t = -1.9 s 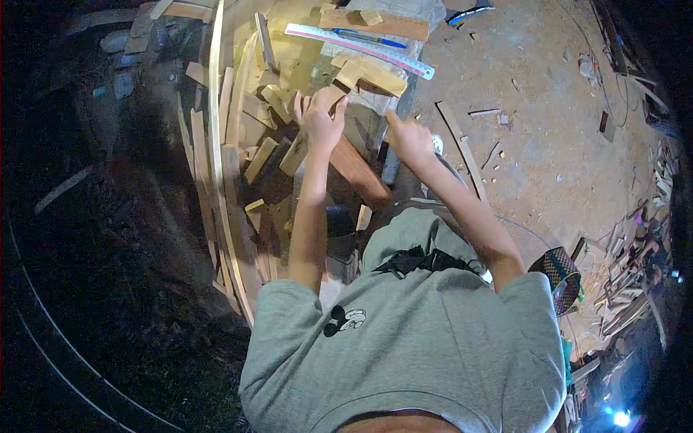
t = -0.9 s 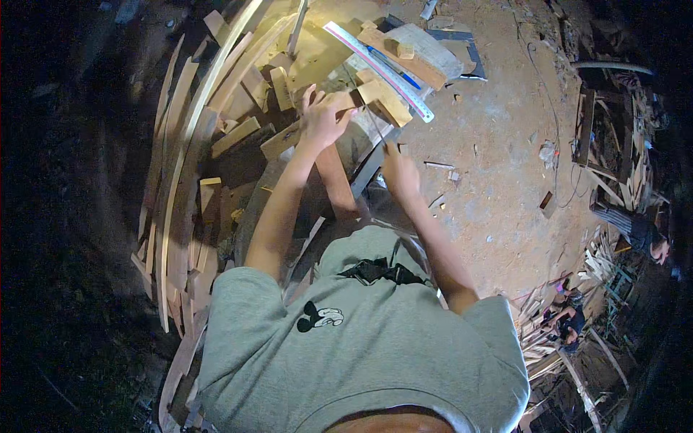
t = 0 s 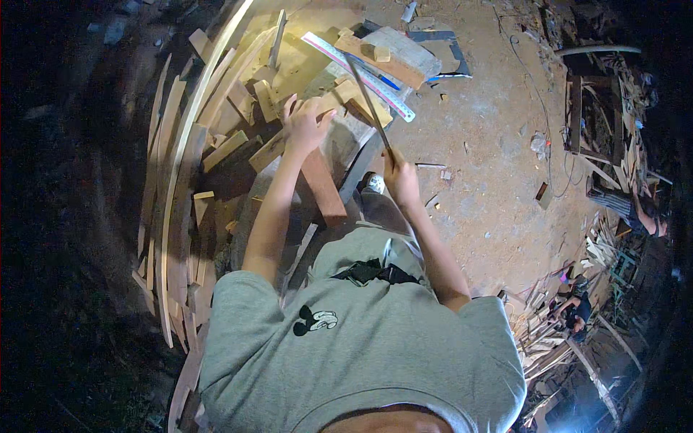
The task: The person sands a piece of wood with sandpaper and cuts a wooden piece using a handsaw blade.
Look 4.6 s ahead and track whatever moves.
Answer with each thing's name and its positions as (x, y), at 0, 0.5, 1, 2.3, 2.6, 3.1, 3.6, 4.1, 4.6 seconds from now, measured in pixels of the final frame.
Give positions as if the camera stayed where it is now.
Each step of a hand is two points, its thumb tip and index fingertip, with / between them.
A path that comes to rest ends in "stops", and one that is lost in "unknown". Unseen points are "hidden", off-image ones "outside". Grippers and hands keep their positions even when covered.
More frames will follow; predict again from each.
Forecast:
handsaw blade: (369, 107) (370, 119) (352, 85) (377, 124) (363, 136) (359, 129) (344, 109) (344, 107) (354, 122)
light wooden plank: (304, 122) (305, 123) (290, 130) (304, 124) stops
left hand: (333, 112)/(323, 102) (329, 118)/(314, 101) (299, 94)/(304, 103) (334, 119)/(322, 104) stops
right hand: (388, 157)/(388, 154) (398, 149)/(398, 151) (380, 145)/(376, 158) (384, 174)/(387, 167) (380, 174)/(382, 171) (382, 174)/(383, 167) (375, 153)/(376, 147) (375, 153)/(374, 145) (378, 162)/(377, 149)

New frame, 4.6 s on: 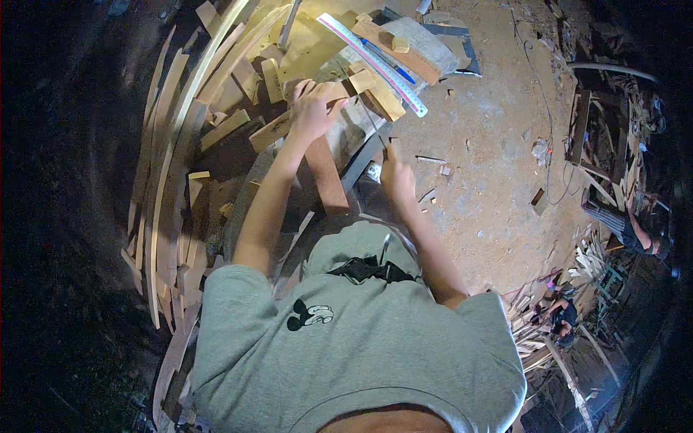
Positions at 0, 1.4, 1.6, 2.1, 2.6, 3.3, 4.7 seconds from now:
handsaw blade: (365, 109) (352, 82) (364, 99) (354, 75) (359, 87) (350, 95) (352, 116)
right hand: (385, 154)/(385, 140) (379, 132)/(379, 126) (390, 150)/(390, 142) (379, 131)/(379, 122) (383, 141)/(384, 132) (368, 143)/(370, 131) (372, 163)/(374, 143)

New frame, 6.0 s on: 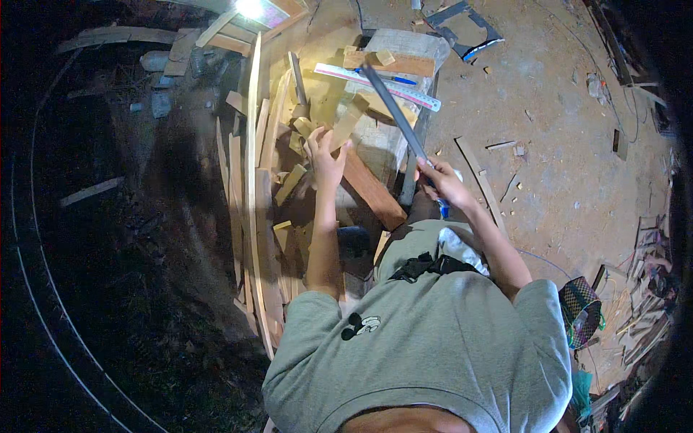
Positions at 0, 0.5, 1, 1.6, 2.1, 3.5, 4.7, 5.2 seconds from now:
handsaw blade: (395, 115) (367, 128) (413, 112) (395, 136) (399, 138) (394, 134) (369, 109) (373, 111)
light wooden plank: (330, 146) (327, 164) (341, 143) (345, 144) (345, 148) (343, 151) (349, 144) (348, 147)
left hand: (346, 142)/(332, 133) (334, 143)/(351, 159) (362, 140)/(345, 130) (366, 135)/(350, 128) (366, 132)/(352, 122) (366, 131)/(355, 122) (368, 127)/(359, 117) (370, 129)/(359, 119)
right hand: (419, 160)/(416, 179) (412, 174)/(413, 193) (441, 156)/(444, 157) (428, 173)/(430, 166) (439, 173)/(437, 167) (425, 167)/(423, 158) (412, 143)/(412, 137) (413, 146)/(410, 135)

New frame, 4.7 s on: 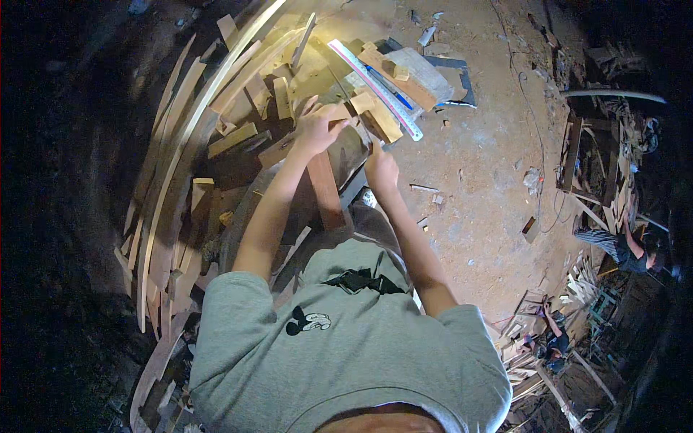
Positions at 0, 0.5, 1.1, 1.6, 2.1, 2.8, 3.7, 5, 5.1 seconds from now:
handsaw blade: (351, 106) (353, 109) (359, 136) (401, 148) (398, 123) (357, 122) (357, 128) (358, 125) (349, 101)
right hand: (373, 156)/(375, 151) (372, 159)/(373, 147) (376, 179)/(379, 173) (406, 195)/(404, 194) (398, 179)/(392, 188) (376, 173)/(380, 166) (376, 169)/(378, 169) (374, 168)/(379, 169) (372, 157)/(374, 151)

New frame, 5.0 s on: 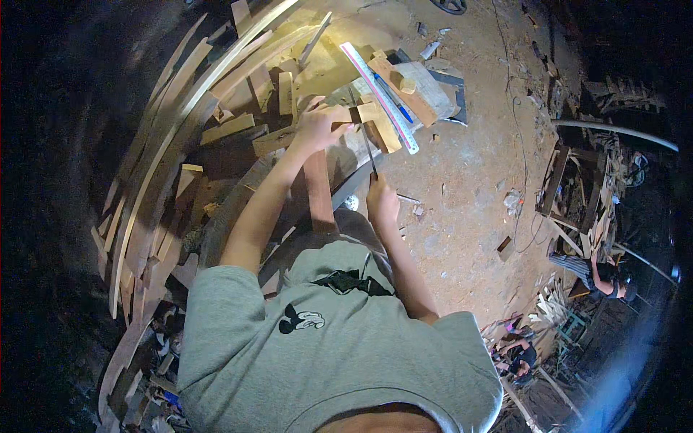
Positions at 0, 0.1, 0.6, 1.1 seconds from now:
handsaw blade: (363, 131) (358, 106) (358, 105) (361, 126)
right hand: (372, 175)/(375, 177) (371, 164)/(374, 159) (369, 159)/(372, 151) (371, 173)/(374, 172)

